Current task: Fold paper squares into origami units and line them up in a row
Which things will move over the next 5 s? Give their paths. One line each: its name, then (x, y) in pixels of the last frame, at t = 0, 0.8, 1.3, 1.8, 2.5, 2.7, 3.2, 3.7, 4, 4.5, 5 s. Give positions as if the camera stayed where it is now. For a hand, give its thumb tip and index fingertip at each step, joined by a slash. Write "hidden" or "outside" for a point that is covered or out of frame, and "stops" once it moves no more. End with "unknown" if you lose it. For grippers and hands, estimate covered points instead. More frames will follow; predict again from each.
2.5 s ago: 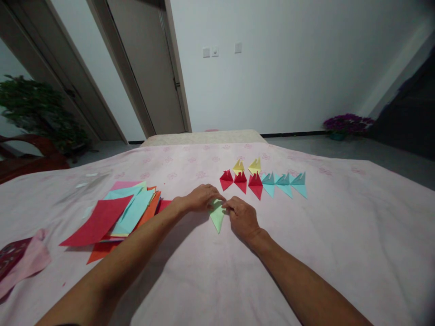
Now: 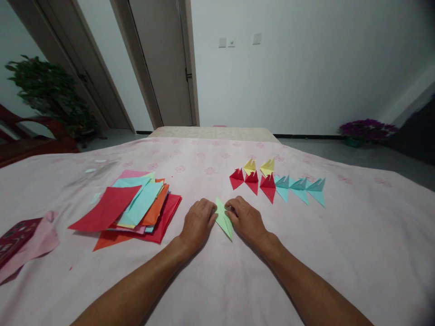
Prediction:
left hand: (215, 214)/(216, 212) (217, 219)/(217, 205) (218, 218)/(219, 203) (218, 217)/(219, 202) (218, 216)/(217, 201) (218, 215)/(220, 201) (217, 216)/(220, 201) (219, 214)/(220, 197) (221, 216)/(221, 196) (223, 219)/(221, 195) (222, 215)/(220, 195)
right hand: (229, 211)/(227, 210) (226, 212)/(222, 209) (226, 211)/(221, 207) (226, 211)/(221, 206) (226, 213)/(219, 205) (227, 213)/(221, 206) (228, 213)/(221, 209) (227, 213)/(221, 209) (224, 215)/(222, 210) (229, 225)/(223, 223) (235, 227)/(222, 224)

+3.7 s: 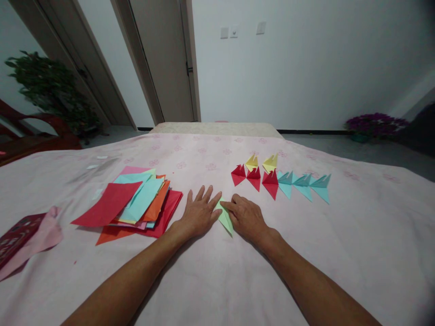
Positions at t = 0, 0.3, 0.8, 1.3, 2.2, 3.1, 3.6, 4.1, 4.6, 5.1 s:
light green origami paper: (224, 216) (224, 217) (224, 216) (224, 216) hidden (220, 206) (214, 213) (215, 212) stops
right hand: (228, 210)/(222, 205) (225, 212)/(223, 206) (230, 221)/(224, 220) (236, 223)/(224, 220) (245, 220)/(236, 216) (228, 211)/(228, 198) (227, 218)/(233, 218) (228, 217)/(229, 219) (227, 216)/(227, 219) (226, 219)/(224, 219)

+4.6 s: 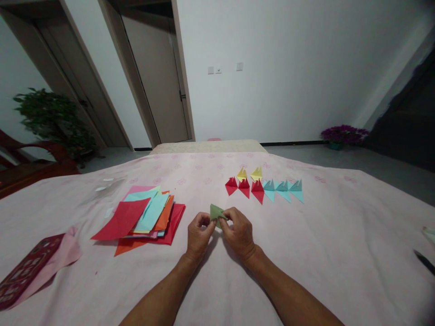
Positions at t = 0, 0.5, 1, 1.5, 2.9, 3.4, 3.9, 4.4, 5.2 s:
left hand: (215, 220)/(212, 222) (216, 221)/(213, 224) (219, 223)/(218, 219) (219, 222)/(218, 218) (219, 223)/(217, 215) (222, 224)/(219, 215) (221, 224)/(220, 215) (216, 222)/(216, 217) (215, 218)/(213, 219)

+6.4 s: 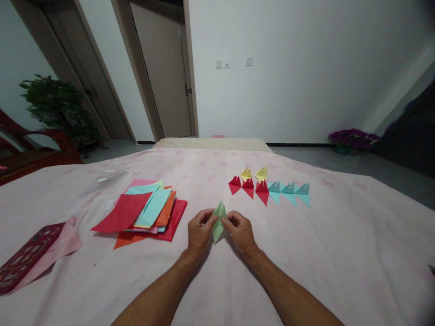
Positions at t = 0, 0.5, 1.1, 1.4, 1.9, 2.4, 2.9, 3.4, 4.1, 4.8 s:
light green origami paper: (218, 222) (222, 229) (224, 234) (224, 234) (225, 236) (216, 219) (216, 223) (218, 226) (215, 225) (214, 223)
left hand: (216, 216)/(214, 211) (223, 219)/(221, 222) (227, 224)/(223, 229) (226, 223)/(222, 229) (227, 225)/(222, 230) (215, 209)/(212, 214) (213, 213)/(210, 218) (214, 217)/(217, 206) (213, 212)/(216, 202) (210, 223)/(213, 222)
right hand: (221, 219)/(225, 224) (225, 216)/(227, 220) (228, 214)/(230, 216) (226, 216)/(228, 217) (226, 215)/(227, 219) (218, 220)/(218, 207) (224, 224)/(220, 212) (221, 228)/(219, 230) (225, 226)/(216, 221) (224, 221)/(219, 220)

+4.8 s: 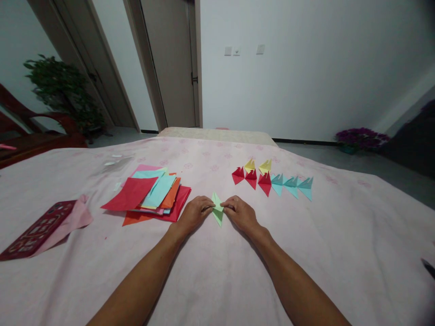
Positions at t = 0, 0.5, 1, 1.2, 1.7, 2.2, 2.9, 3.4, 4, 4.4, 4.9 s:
light green origami paper: (217, 209) (217, 208) (216, 208) (217, 209) (220, 209) (217, 210) (214, 208) (216, 200) (217, 210) (217, 204) (217, 203)
left hand: (213, 209)/(216, 208) (210, 203)/(209, 206) (208, 204)/(210, 204) (210, 206)/(218, 199) (215, 212)/(220, 199) (212, 206)/(215, 203) (213, 203)/(215, 195) (205, 199)/(208, 199) (212, 210)/(214, 209) (213, 208)/(213, 210) (211, 205)/(210, 206)
right hand: (226, 208)/(222, 206) (224, 203)/(226, 206) (221, 203)/(226, 204) (220, 203)/(225, 203) (225, 201)/(227, 203) (222, 206)/(225, 203) (220, 204)/(219, 201) (233, 197)/(228, 191) (221, 209)/(218, 210) (223, 208)/(223, 211) (224, 204)/(226, 207)

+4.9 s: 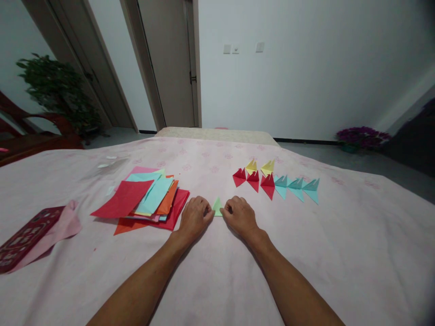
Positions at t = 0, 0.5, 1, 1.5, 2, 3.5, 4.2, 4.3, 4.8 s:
light green origami paper: (217, 208) (219, 211) (218, 209) (218, 210) (217, 216) (218, 216) (217, 219) stops
left hand: (211, 210)/(209, 212) (214, 212)/(221, 204) (218, 214)/(219, 199) (203, 200)/(206, 189) (217, 225)/(216, 205) (216, 220)/(210, 205) (214, 212)/(214, 213) (214, 212)/(215, 213) (213, 207)/(212, 214)
right hand: (225, 209)/(228, 212) (223, 208)/(228, 210) (222, 209)/(227, 209) (235, 203)/(231, 206) (222, 213)/(225, 204) (223, 216)/(219, 200) (222, 210)/(221, 210) stops

